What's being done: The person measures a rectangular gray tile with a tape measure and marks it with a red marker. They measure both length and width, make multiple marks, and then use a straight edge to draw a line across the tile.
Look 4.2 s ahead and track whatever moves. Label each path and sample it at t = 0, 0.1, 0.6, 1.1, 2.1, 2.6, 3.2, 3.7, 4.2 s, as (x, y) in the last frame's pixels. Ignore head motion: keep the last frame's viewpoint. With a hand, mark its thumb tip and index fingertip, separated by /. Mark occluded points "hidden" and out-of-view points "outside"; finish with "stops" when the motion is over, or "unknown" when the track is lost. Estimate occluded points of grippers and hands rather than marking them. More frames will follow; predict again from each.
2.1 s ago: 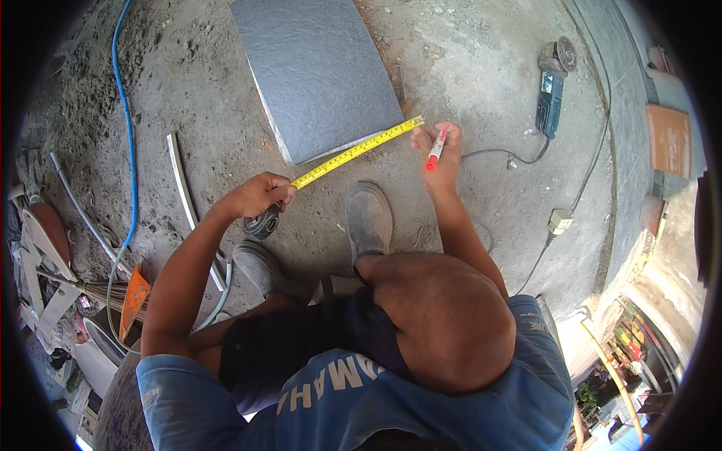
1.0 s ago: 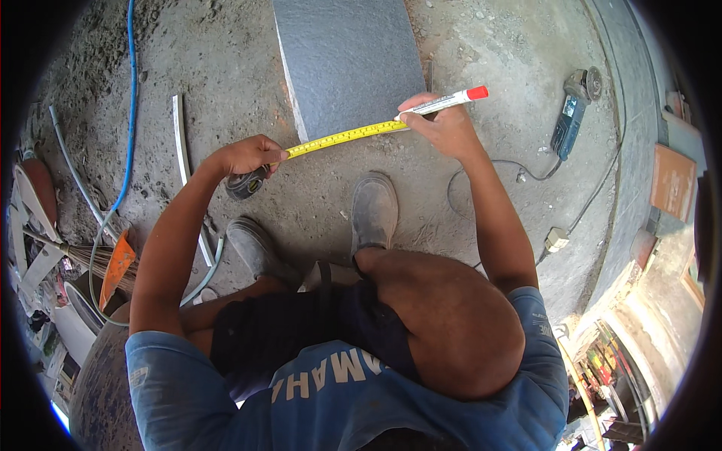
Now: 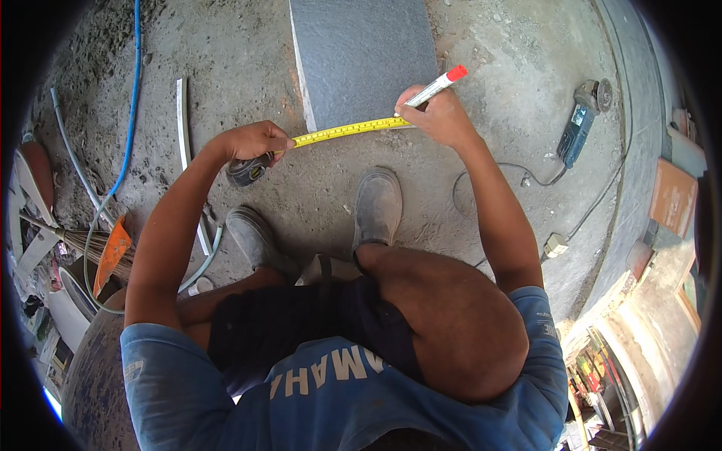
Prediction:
white marker pen: (429, 92) (428, 92) (426, 92) (426, 92) (427, 92) (439, 101) (567, 108) (445, 100) (434, 98)
red marker cap: (457, 73) (455, 73) (452, 72) (451, 73) (452, 74) (477, 94) (576, 107) (491, 102) (469, 86)
right hand: (401, 110)/(404, 109) (401, 109)/(404, 109) (401, 110)/(403, 109) (399, 110)/(403, 110) (399, 110)/(402, 109) (406, 111)/(408, 106) (596, 111)/(588, 117) (419, 101)/(415, 96) (406, 111)/(409, 106)

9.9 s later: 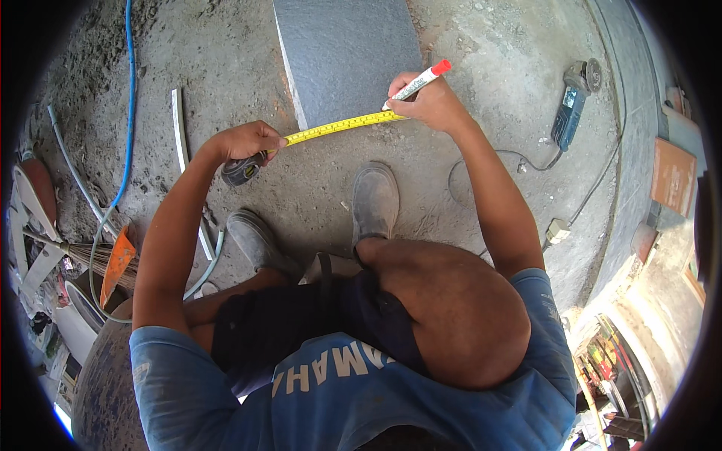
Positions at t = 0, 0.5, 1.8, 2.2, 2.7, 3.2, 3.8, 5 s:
black tape measure with yellow blade: (241, 170) (242, 170) (243, 170) (245, 177) (334, 159) (412, 194) (206, 93) (296, 174)
white marker pen: (413, 87) (413, 87) (391, 81) (535, 81) (524, 133) (441, 132) (494, 140) (483, 119)
red marker cap: (441, 68) (439, 68) (414, 60) (572, 125) (523, 169) (448, 170) (489, 173) (491, 146)
left hand: (289, 144)/(270, 161) (288, 144)/(268, 159) (290, 144)/(269, 161) (296, 151)/(276, 167) (328, 93)/(340, 114) (393, 142)/(406, 150) (83, 72)/outside (273, 110)/(268, 113)
right hand: (392, 105)/(397, 101) (390, 105)/(396, 101) (369, 106)/(376, 102) (517, 61)/(515, 56) (521, 108)/(516, 96) (416, 123)/(418, 107) (487, 119)/(485, 106) (466, 100)/(471, 80)

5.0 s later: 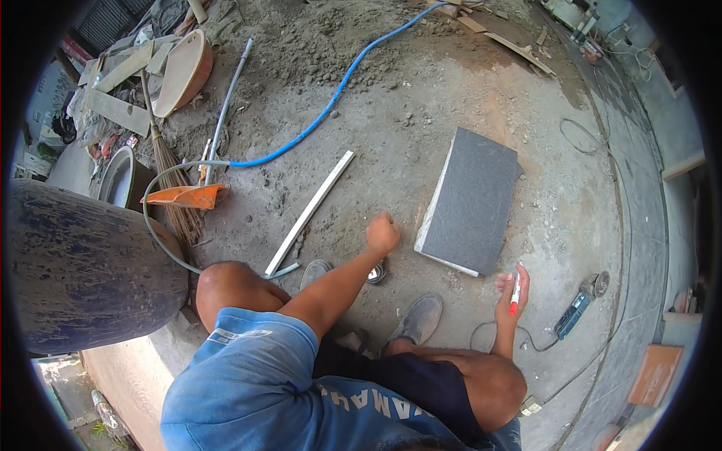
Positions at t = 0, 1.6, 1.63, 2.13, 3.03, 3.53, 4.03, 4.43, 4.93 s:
white marker pen: (516, 290) (564, 235) (575, 236) (573, 249) (563, 258) (560, 256) (512, 228) (485, 224) (487, 221)
red marker cap: (513, 308) (496, 168) (497, 173) (519, 221) (513, 231) (516, 230) (461, 186) hidden hidden
left hand: (394, 223)/(389, 222) (500, 175)/(501, 166) (502, 184)/(502, 173) (513, 235)/(514, 221) (509, 246)/(510, 231) (512, 238)/(514, 226) (475, 199)/(468, 193) (472, 157)/(453, 181) (483, 155)/(459, 174)
right hand: (512, 275)/(519, 266) (540, 226)/(539, 230) (557, 227)/(556, 228) (567, 237)/(565, 235) (555, 246)/(556, 246) (542, 242)/(542, 233) (536, 257)/(536, 229) (494, 249)/(500, 238) (488, 235)/(491, 225)

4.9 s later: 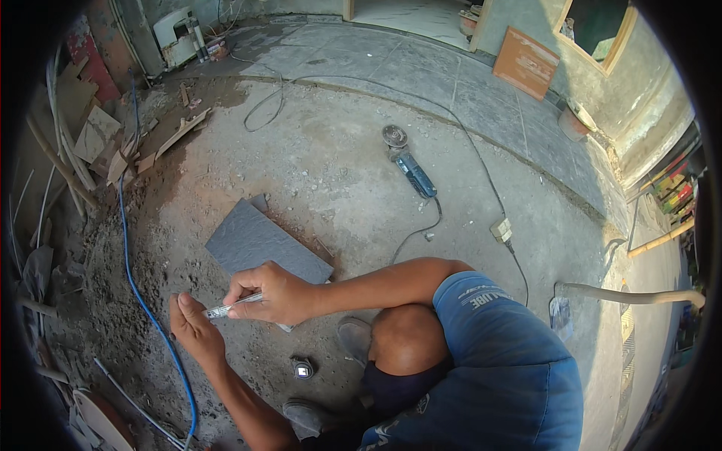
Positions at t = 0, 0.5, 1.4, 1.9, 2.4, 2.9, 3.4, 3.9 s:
white marker pen: (231, 307) (208, 293) (240, 223) (629, 213) (617, 263) (586, 265) (574, 213) (536, 192)
red marker cap: hidden hidden (216, 228) (643, 197) (632, 251) (592, 258) (578, 196) (536, 179)
left hand: (178, 296)/(195, 312) (168, 260)/(172, 284) (231, 367)/(225, 359) (253, 361)/(252, 352) (253, 357)/(252, 348) (251, 357)/(248, 348) stops
right hand: (234, 318)/(233, 307) (224, 302)/(219, 289) (268, 216)/(261, 212) (617, 221)/(618, 212) (611, 264)/(613, 262) (588, 264)/(589, 266) (568, 231)/(569, 219) (536, 207)/(533, 198)

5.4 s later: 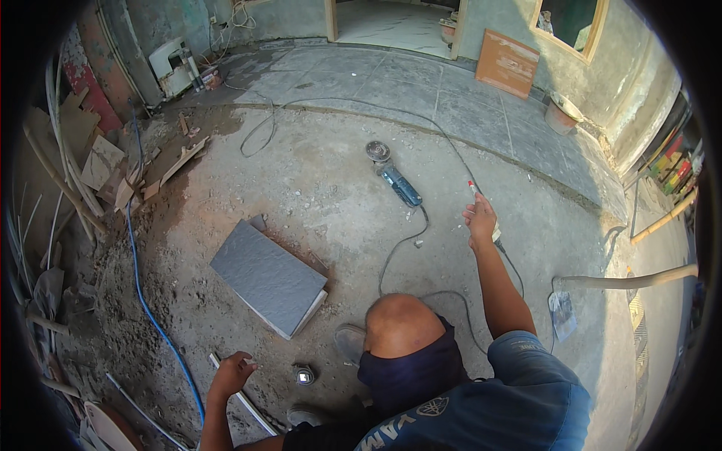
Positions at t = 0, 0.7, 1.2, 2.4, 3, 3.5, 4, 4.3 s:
white marker pen: (475, 193) (369, 134) (258, 163) (181, 196) (185, 266) (245, 339) (236, 332) (236, 330)
red marker cap: (470, 183) (360, 121) (251, 156) (172, 190) (164, 266) hidden hidden hidden
left hand: (255, 368)/(248, 359) (255, 362)/(248, 355) (252, 365)/(244, 357) (254, 364)/(246, 356) (252, 361)/(244, 354) (251, 348)/(240, 339) (241, 344)/(235, 341) (240, 344)/(234, 344)
right hand: (478, 200)/(475, 194) (375, 149)/(370, 140) (256, 171)/(254, 166) (179, 205)/(178, 201) (197, 276)/(187, 268) (253, 344)/(240, 344) (245, 327)/(234, 321) (244, 323)/(235, 317)

